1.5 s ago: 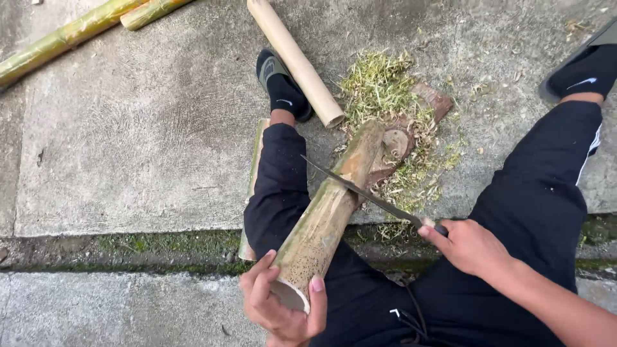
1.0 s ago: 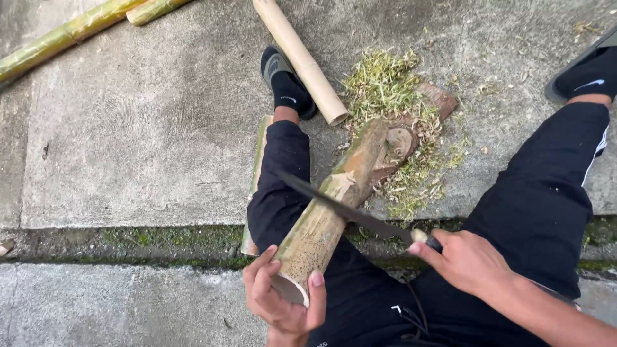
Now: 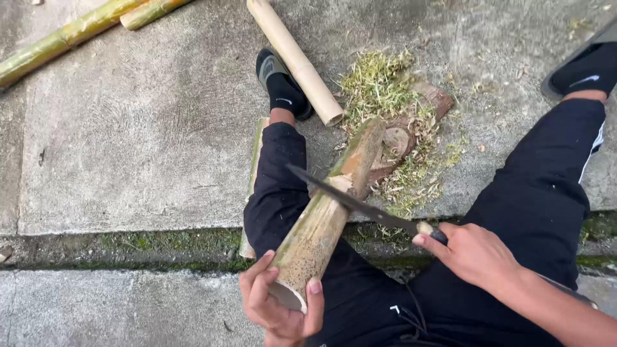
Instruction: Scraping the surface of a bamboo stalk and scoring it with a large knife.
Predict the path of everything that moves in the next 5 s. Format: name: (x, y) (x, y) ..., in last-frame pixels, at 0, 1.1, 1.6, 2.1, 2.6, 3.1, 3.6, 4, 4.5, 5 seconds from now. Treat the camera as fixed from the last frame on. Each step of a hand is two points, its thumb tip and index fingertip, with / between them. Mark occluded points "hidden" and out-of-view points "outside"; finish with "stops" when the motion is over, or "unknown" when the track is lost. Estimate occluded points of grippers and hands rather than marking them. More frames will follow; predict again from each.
thick partly scraped bamboo section: (326, 211) (336, 215) (344, 219) (343, 221) (345, 221) (343, 223) (344, 225) (345, 223) (342, 221) (345, 214)
large knife with long dark handle: (416, 228) (410, 266) (410, 266) (421, 243) (414, 249) (414, 253) (417, 264) (416, 259) (442, 224) (412, 255)
left hand: (312, 284)/(271, 278) (324, 289)/(286, 277) (330, 304)/(312, 285) (330, 305)/(316, 285) (330, 309)/(319, 289) (332, 308)/(318, 289) (336, 315)/(324, 298) (338, 314)/(327, 297) (331, 311)/(315, 294) (327, 299)/(305, 287)
right hand: (417, 244)/(447, 252) (416, 274)/(435, 271) (414, 273)/(426, 271) (418, 257)/(442, 265) (418, 258)/(442, 260) (417, 263)/(445, 267) (421, 269)/(449, 269) (421, 266)/(450, 264) (446, 233)/(474, 251) (418, 260)/(437, 268)

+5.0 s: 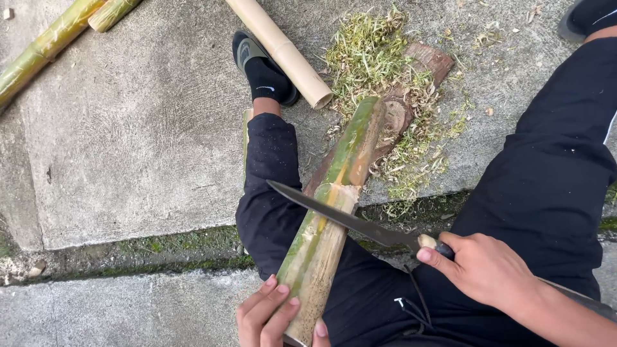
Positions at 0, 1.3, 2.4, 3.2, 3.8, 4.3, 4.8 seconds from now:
large knife with long dark handle: (415, 242) (428, 233) (416, 228) (410, 237) (419, 231) (427, 214) (416, 233)
left hand: (316, 312)/(290, 304) (321, 321)/(287, 305) (324, 327)/(301, 289) (327, 328)/(303, 290) (328, 325)/(302, 290) (328, 323)/(299, 289) (323, 317)/(291, 286)
right hand: (419, 250)/(444, 252) (431, 246)/(449, 239) (386, 238)/(427, 247) (384, 243)/(421, 246) (392, 237)/(428, 240) (397, 225)/(430, 234) (389, 235)/(423, 241)

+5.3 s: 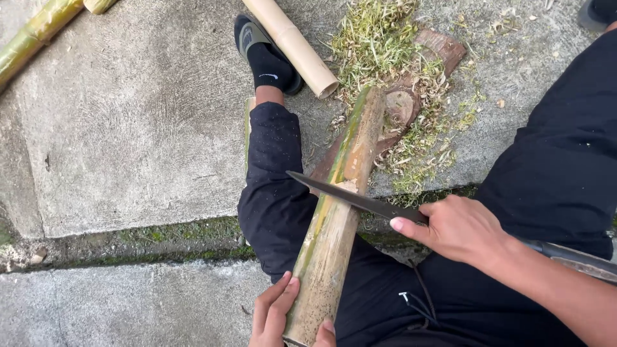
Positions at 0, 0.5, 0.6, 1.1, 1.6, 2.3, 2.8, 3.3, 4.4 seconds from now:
large knife with long dark handle: (427, 220) (418, 249) (426, 215) (427, 220) (423, 227) (432, 220) (425, 239) (423, 232) (420, 239)
left hand: (323, 317)/(292, 286) (332, 323)/(298, 290) (331, 323)/(298, 290) (334, 321)/(302, 289) (333, 324)/(301, 291) (339, 325)/(306, 293) (336, 321)/(303, 290) (326, 318)/(292, 288) (327, 322)/(292, 293)
right hand: (394, 233)/(438, 242) (389, 248)/(431, 245) (391, 235)/(433, 237) (392, 233)/(434, 236) (395, 243)/(435, 242) (399, 232)/(440, 234) (395, 245)/(437, 244) (394, 241)/(429, 242) (388, 246)/(431, 248)

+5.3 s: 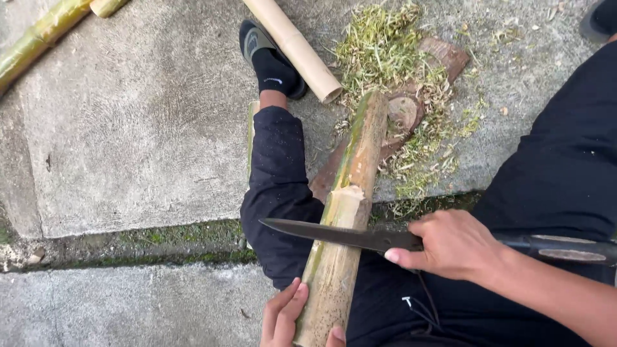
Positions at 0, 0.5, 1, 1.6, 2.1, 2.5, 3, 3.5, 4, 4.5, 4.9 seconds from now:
large knife with long dark handle: (420, 243) (426, 229) (434, 207) (420, 242) (430, 232) (427, 237) (418, 253) (426, 215) (420, 221) (417, 253) (415, 252)
left hand: (334, 320)/(300, 290) (334, 317)/(302, 286) (330, 316)/(299, 286) (328, 314)/(297, 285) (323, 315)/(292, 286) (307, 315)/(287, 283) (311, 317)/(289, 287) (310, 315)/(288, 288) (307, 321)/(286, 290) (313, 319)/(289, 291) (310, 317)/(287, 289)
right hand: (393, 245)/(431, 241) (395, 244)/(433, 241) (398, 225)/(434, 224) (389, 250)/(429, 243) (401, 236)/(439, 239) (397, 247)/(438, 245) (392, 261)/(430, 247) (390, 238)/(434, 234) (390, 237)/(433, 239) (387, 262)/(428, 254) (388, 263)/(426, 251)

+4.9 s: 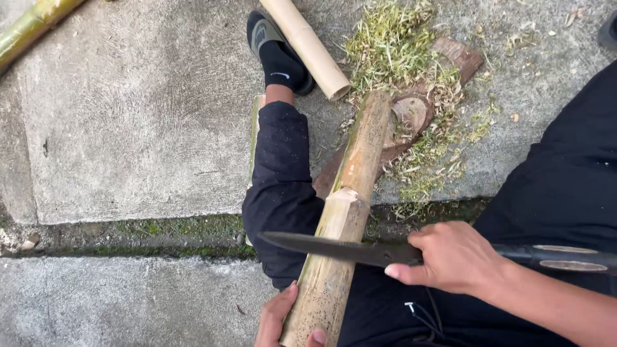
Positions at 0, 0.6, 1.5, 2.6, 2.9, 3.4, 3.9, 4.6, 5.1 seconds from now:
thick partly scraped bamboo section: (344, 216) (342, 212) (352, 216) (352, 218) (357, 223) (355, 216) (357, 218) (352, 217) (351, 217)
large knife with long dark handle: (419, 254) (425, 232) (433, 222) (430, 223) (440, 217) (437, 208) (435, 235) (443, 216) (429, 244)
left hand: (310, 315)/(288, 285) (312, 311)/(289, 281) (333, 320)/(305, 290) (340, 330)/(308, 297) (344, 331)/(313, 297) (339, 323)/(315, 299) (320, 317)/(322, 301) (322, 320)/(308, 303) (324, 326)/(300, 299)
right hand: (392, 264)/(429, 253) (400, 246)/(438, 238) (401, 237)/(442, 237) (398, 235)/(438, 240) (405, 228)/(444, 232) (403, 220)/(446, 226) (408, 236)/(445, 241) (409, 223)/(450, 236) (396, 253)/(433, 252)

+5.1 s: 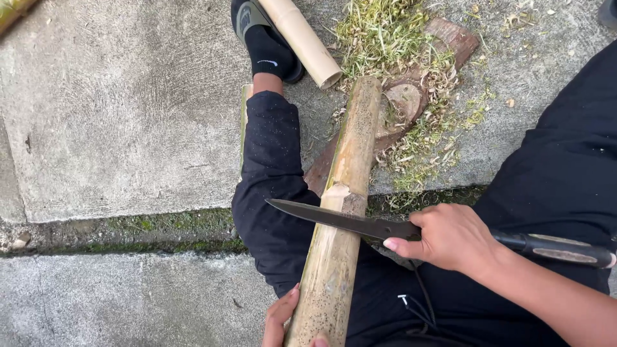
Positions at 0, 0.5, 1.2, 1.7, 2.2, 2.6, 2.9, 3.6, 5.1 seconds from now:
thick partly scraped bamboo section: (341, 209) (343, 211) (343, 213) (343, 212) (343, 212) (346, 213) (348, 220) (343, 214) (301, 249)
large knife with long dark handle: (420, 232) (416, 247) (417, 245) (419, 238) (418, 247) (420, 242) (443, 188) (426, 261) (420, 264)
left hand: (318, 321)/(292, 294) (318, 324)/(300, 297) (318, 324)/(300, 298) (322, 327)/(304, 302) (318, 321)/(304, 302) (320, 322)/(306, 301) (322, 325)/(304, 299) (350, 333)/(328, 268) (300, 344)/(292, 307)
right hand: (387, 244)/(425, 240) (386, 260)/(426, 246) (386, 261)/(430, 247) (390, 258)/(428, 242) (392, 264)/(434, 242) (390, 258)/(432, 238) (406, 209)/(455, 207) (406, 269)/(441, 271) (395, 269)/(433, 272)

